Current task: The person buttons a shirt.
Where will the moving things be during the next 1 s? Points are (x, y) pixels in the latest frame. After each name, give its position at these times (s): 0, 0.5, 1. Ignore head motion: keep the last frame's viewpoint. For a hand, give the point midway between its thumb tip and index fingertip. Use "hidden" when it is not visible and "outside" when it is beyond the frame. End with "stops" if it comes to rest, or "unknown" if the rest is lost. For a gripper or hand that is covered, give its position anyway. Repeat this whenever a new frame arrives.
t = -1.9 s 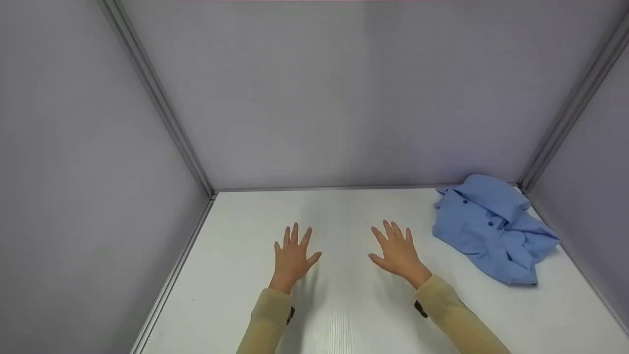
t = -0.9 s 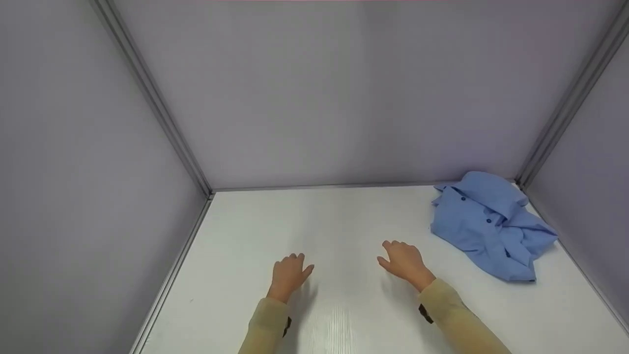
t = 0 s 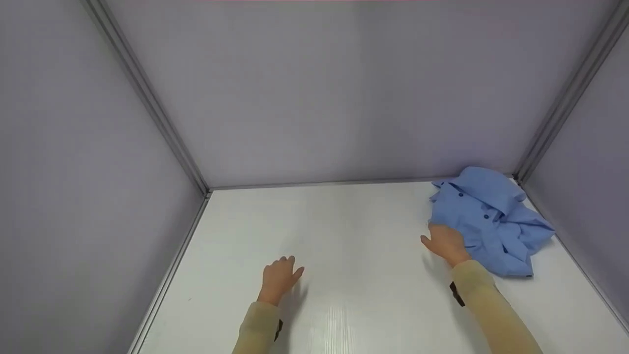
right hand: (425, 233) (462, 238) (484, 237)

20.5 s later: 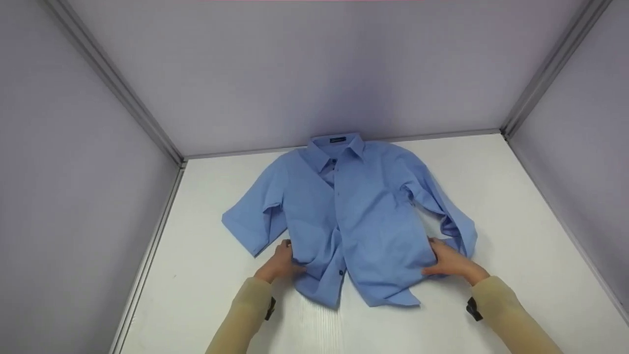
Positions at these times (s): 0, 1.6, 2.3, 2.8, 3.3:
light blue button-up shirt: (348, 218) (348, 233) (351, 235) (351, 234) hidden
left hand: (302, 256) (276, 281) (239, 249) (278, 235) (283, 229)
right hand: (418, 258) (435, 267) (484, 244) (445, 225) unknown

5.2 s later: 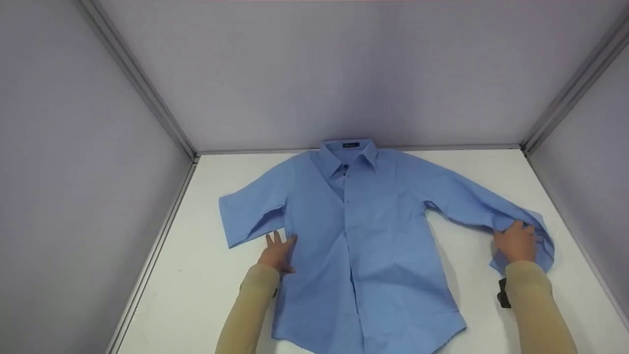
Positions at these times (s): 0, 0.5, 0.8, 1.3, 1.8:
left hand: (293, 254) (292, 253) (273, 236) (236, 235) (243, 233)

